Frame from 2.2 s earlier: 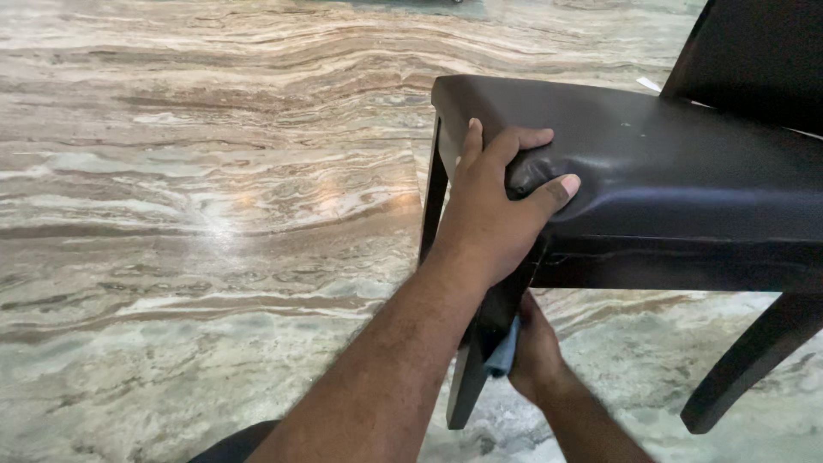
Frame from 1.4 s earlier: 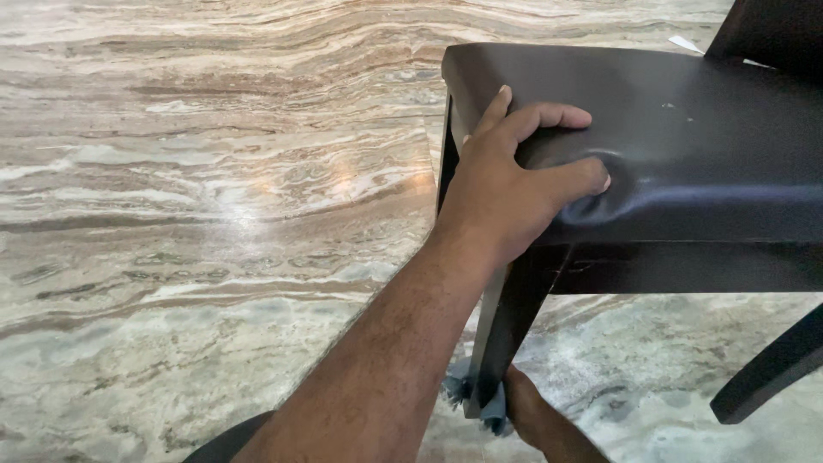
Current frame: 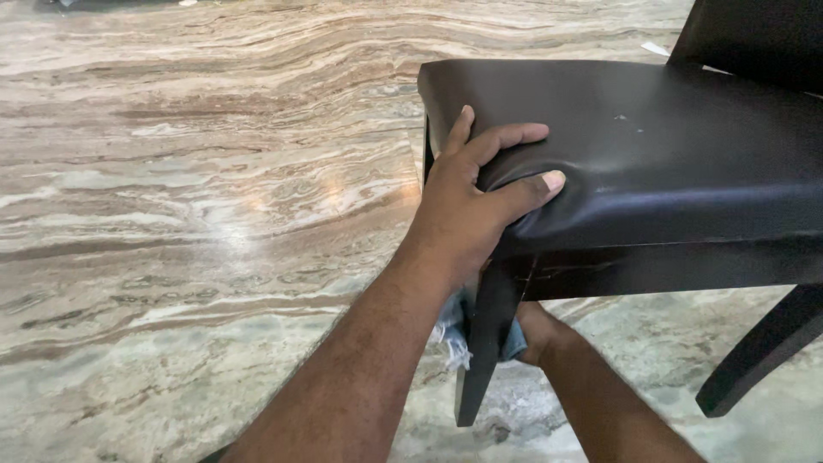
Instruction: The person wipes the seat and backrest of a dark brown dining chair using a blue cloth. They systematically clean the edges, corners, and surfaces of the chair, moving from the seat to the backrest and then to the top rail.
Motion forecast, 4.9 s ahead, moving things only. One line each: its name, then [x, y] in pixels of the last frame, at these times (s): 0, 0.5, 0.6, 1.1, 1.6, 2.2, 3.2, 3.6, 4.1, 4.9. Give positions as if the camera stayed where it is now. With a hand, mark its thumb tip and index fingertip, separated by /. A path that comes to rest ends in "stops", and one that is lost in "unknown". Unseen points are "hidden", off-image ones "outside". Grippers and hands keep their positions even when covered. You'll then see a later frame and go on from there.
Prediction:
blue cloth with frayed edge: [468, 332] [464, 348] [464, 372] [478, 373] [685, 294] [554, 267] [533, 245] outside [589, 226] outside
left hand: [558, 181]/[544, 132] [555, 190]/[539, 138] [554, 190]/[537, 140] [561, 172]/[545, 127] [562, 174]/[547, 124] [566, 167]/[542, 127] [556, 160]/[429, 96] [568, 145]/[477, 137] [545, 150]/[485, 132] [519, 174]/[451, 127]
right hand: [488, 283]/[466, 301] [481, 307]/[459, 321] [474, 339]/[456, 351] [502, 349]/[476, 336] [715, 304]/[730, 283] [535, 309]/[537, 271] [529, 303]/[529, 268] [790, 240]/outside [579, 289]/[583, 246] outside

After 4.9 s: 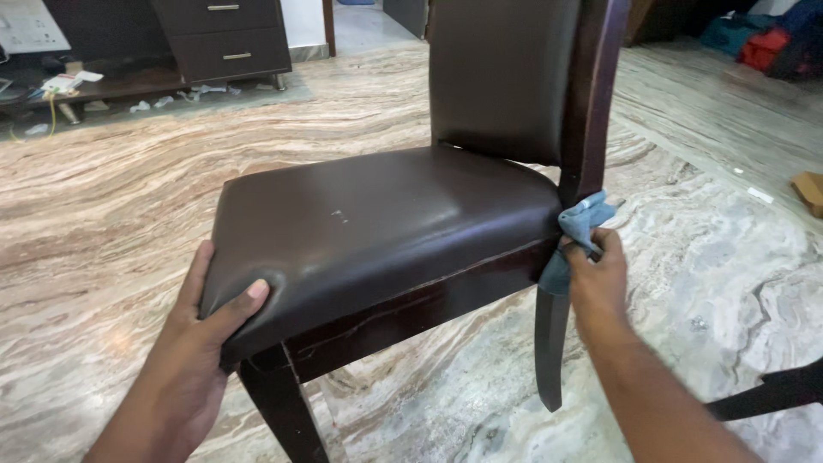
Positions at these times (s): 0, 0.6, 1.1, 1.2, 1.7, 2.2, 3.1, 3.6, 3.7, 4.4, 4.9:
blue cloth with frayed edge: [579, 231] [558, 298] [549, 316] [545, 320] [533, 322] [569, 270] [574, 232] [572, 200] [575, 205] [592, 201] [535, 354]
left hand: [260, 290]/[212, 255] [241, 275]/[221, 237] [224, 264]/[215, 230] [220, 258]/[210, 227] [259, 246]/[272, 213] [384, 305]/[346, 215] [400, 314]/[370, 207] [402, 311]/[371, 208] [400, 313]/[372, 209] [391, 320]/[372, 211] [387, 315]/[365, 213]
right hand: [571, 239]/[582, 236] [535, 310]/[542, 290] [524, 335]/[536, 302] [519, 338]/[532, 304] [519, 340]/[529, 322] [576, 265]/[573, 251] [544, 267]/[595, 220] [559, 212]/[602, 177] [562, 220]/[608, 184] [586, 200]/[610, 174] [527, 358]/[539, 345]

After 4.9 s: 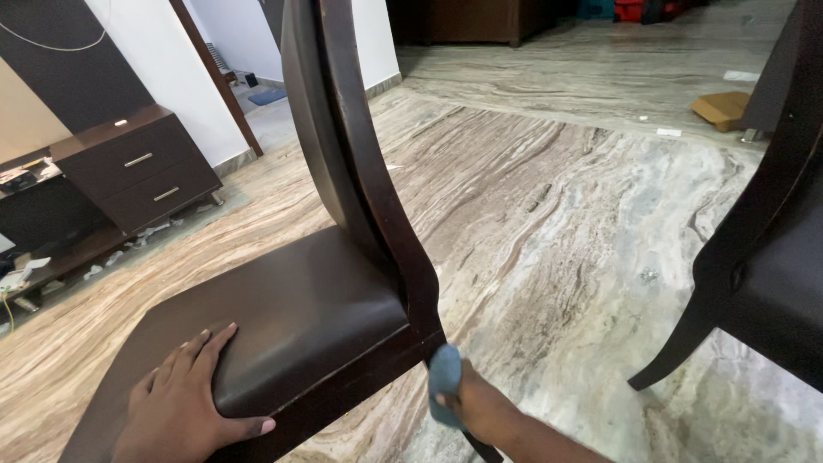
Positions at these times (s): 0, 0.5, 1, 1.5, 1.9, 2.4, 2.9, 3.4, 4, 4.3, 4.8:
blue cloth with frayed edge: [445, 382] [426, 293] [445, 395] [440, 379] [450, 396] [451, 388] [433, 358] [463, 434] [438, 385] [477, 444] [421, 348]
left hand: [267, 423]/[225, 332] [272, 432]/[225, 337] [260, 431]/[224, 327] [257, 436]/[238, 326] [305, 396]/[297, 287] [341, 372]/[319, 284] [343, 372]/[317, 286] [337, 374]/[318, 286] [340, 374]/[313, 293] stops
right hand: [434, 392]/[451, 369] [418, 293]/[438, 262] [428, 390]/[444, 366] [430, 382]/[435, 344] [442, 397]/[447, 366] [447, 381]/[451, 366] [436, 359]/[439, 330] [460, 429]/[463, 412] [437, 385]/[446, 359] [475, 435]/[472, 418] [419, 339]/[429, 320]

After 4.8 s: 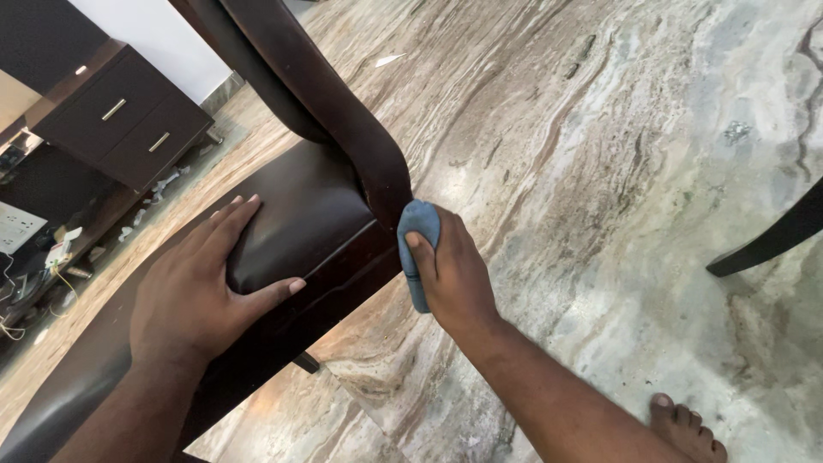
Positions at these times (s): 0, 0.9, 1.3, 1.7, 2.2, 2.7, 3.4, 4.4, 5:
blue cloth with frayed edge: [418, 247] [399, 210] [426, 257] [439, 259] [470, 295] [476, 300] [437, 261] [473, 317] [462, 293]
left hand: [305, 292]/[253, 199] [303, 283]/[246, 191] [300, 281]/[244, 188] [304, 291]/[249, 198] [302, 292]/[249, 199] [306, 288]/[251, 206] [304, 287]/[251, 202] [299, 288]/[242, 207] [297, 292]/[239, 208]
right hand: [411, 236]/[427, 210] [383, 201]/[405, 173] [407, 246]/[429, 214] [435, 245]/[443, 231] [493, 272]/[470, 284] [491, 273]/[472, 287] [450, 242]/[433, 256] [466, 316]/[486, 285] [441, 305]/[469, 269]

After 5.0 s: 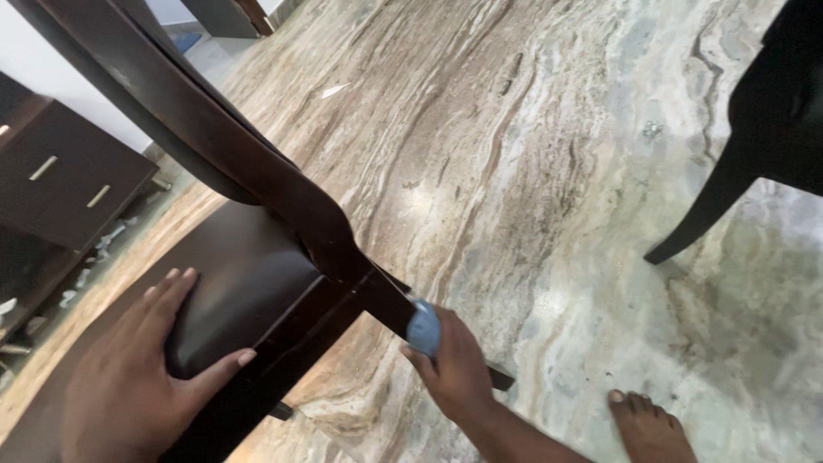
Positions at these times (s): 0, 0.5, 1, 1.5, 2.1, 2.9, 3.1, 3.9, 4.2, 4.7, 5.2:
blue cloth with frayed edge: [423, 329] [479, 355] [402, 310] [452, 338] [351, 276] [339, 243] [342, 257] [349, 268] [406, 311] [355, 272] [307, 215]
left hand: [250, 354]/[180, 274] [248, 360]/[182, 285] [255, 366]/[192, 286] [251, 364]/[194, 281] [260, 358]/[196, 281] [262, 362]/[194, 284] [260, 360]/[194, 278] [252, 361]/[184, 282] [251, 358]/[186, 273] [255, 359]/[192, 274] [255, 359]/[183, 274]
right hand: [404, 345]/[428, 304] [491, 336]/[481, 351] [418, 287]/[402, 288] [443, 351]/[452, 348] [358, 278]/[365, 230] [328, 240]/[353, 196] [328, 271]/[358, 222] [365, 261]/[359, 227] [405, 307]/[408, 301] [341, 282]/[367, 242] [277, 232]/[324, 169]

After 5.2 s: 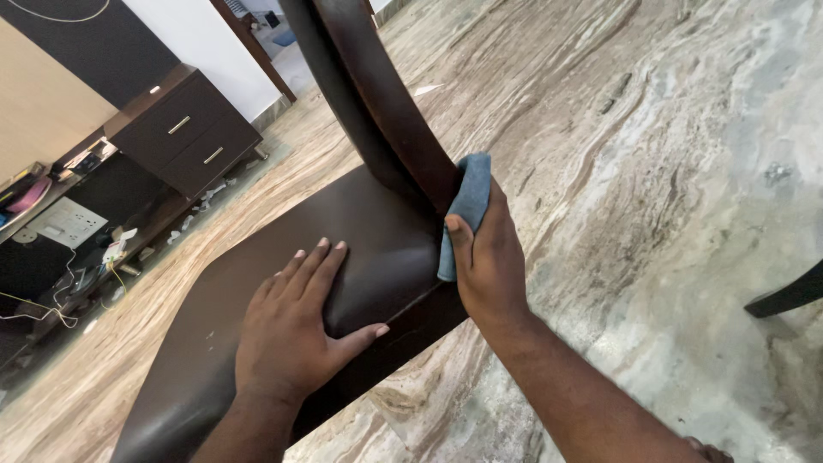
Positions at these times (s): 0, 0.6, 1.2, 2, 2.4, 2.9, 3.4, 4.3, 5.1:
blue cloth with frayed edge: [467, 210] [446, 212] [460, 240] [447, 215] [461, 239] [422, 172] [467, 232] [489, 272] [538, 332]
left hand: [386, 332]/[338, 241] [384, 344]/[338, 244] [368, 331]/[320, 235] [365, 338]/[317, 240] [361, 338]/[313, 239] [368, 341]/[321, 244] [374, 365]/[332, 266] [412, 437]/[380, 343] outside/[380, 334]
right hand: [447, 221]/[483, 169] [453, 231]/[484, 147] [448, 253]/[481, 211] [434, 234]/[476, 179] [442, 244]/[478, 216] [407, 193]/[442, 120] [438, 240]/[481, 201] [441, 277]/[504, 227] [501, 323]/[568, 297]

